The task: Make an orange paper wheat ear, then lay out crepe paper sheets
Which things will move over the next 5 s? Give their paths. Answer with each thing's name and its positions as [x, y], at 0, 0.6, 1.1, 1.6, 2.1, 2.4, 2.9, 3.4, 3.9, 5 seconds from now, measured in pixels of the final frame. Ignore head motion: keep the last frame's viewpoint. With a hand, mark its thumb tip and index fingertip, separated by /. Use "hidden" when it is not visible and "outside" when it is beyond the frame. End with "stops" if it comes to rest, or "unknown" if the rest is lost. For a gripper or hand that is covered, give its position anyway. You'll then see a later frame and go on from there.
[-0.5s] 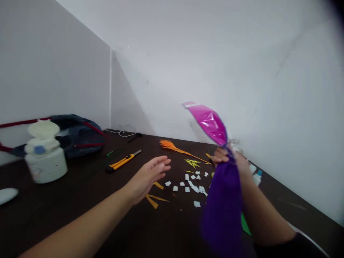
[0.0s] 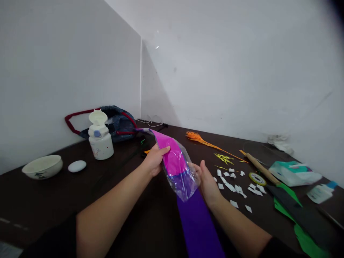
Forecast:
stack of magenta, blue and purple crepe paper: [182, 179] [181, 186] [189, 182] [189, 178] [191, 177] [191, 187] [191, 202] [191, 179] [188, 196] [187, 213]
clear plastic sleeve: [173, 158] [175, 165] [178, 162] [180, 163] [178, 163] [182, 170] [185, 186] [177, 160] [179, 171] [183, 181]
left hand: [172, 148]/[171, 143] [175, 155]/[175, 150] [180, 160]/[178, 156] [182, 161]/[179, 157] [172, 147]/[177, 154] [169, 142]/[181, 151] [171, 148]/[172, 148] [185, 184]/[178, 180] [192, 203]/[185, 212] [185, 217]/[180, 205]
right hand: [198, 160]/[184, 165] [197, 212]/[191, 205] [199, 186]/[193, 178] [200, 184]/[194, 179] [205, 184]/[200, 182] [211, 207]/[206, 203] [224, 240]/[214, 238] [202, 180]/[199, 181] [198, 201]/[192, 199] [201, 236]/[193, 238]

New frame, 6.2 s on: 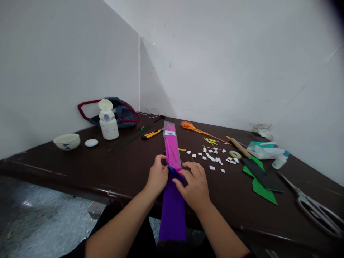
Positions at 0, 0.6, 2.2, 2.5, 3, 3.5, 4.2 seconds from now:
stack of magenta, blue and purple crepe paper: [174, 163] [178, 163] [184, 179] [185, 182] [185, 196] [191, 194] [193, 187]
clear plastic sleeve: [171, 145] [173, 145] [174, 149] [174, 149] [174, 149] [176, 149] [180, 155]
left hand: [167, 168]/[167, 159] [172, 166]/[177, 164] [173, 165]/[174, 168] [174, 165]/[173, 168] [174, 166]/[174, 169] [179, 172]/[180, 173] [187, 188]/[190, 189]
right hand: [178, 177]/[179, 174] [185, 171]/[178, 168] [216, 216]/[213, 212] [226, 203]/[224, 203] unknown

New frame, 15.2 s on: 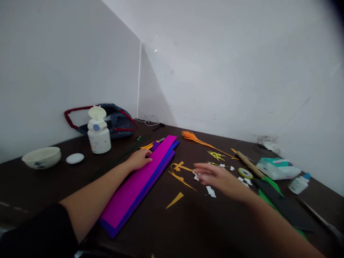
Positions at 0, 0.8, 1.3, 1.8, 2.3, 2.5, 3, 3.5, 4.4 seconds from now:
stack of magenta, blue and purple crepe paper: [144, 178] [154, 172] [151, 167] [160, 170] [158, 170] [156, 171] stops
left hand: [152, 159]/[152, 155] [153, 147]/[157, 150] [159, 165]/[163, 164] [161, 174]/[167, 172] [165, 162]/[168, 149] [162, 156]/[164, 142] [158, 150]/[156, 145] [157, 148]/[157, 144] [160, 148]/[158, 146]

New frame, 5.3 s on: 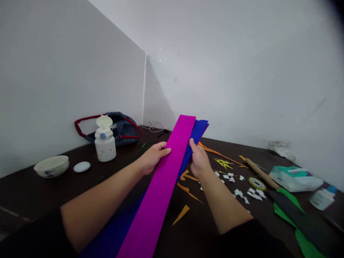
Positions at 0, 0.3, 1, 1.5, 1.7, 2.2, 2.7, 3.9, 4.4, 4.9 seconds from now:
stack of magenta, blue and purple crepe paper: [163, 183] [169, 179] [175, 190] [179, 189] [172, 192] [169, 193] [197, 172] [213, 236] [214, 253] [214, 250]
left hand: [175, 149]/[173, 149] [190, 141]/[188, 140] [156, 136]/[158, 137] [161, 149]/[160, 141] [155, 146]/[161, 141] [139, 134]/[155, 131] [143, 139]/[142, 135] [141, 201]/[146, 197] [131, 204]/[141, 185] [131, 203]/[137, 197]
right hand: [191, 137]/[184, 140] [196, 135]/[189, 137] [169, 174]/[163, 164] [185, 186]/[178, 174] [193, 182]/[182, 171] [180, 220]/[169, 208] [234, 190]/[229, 190] outside outside outside

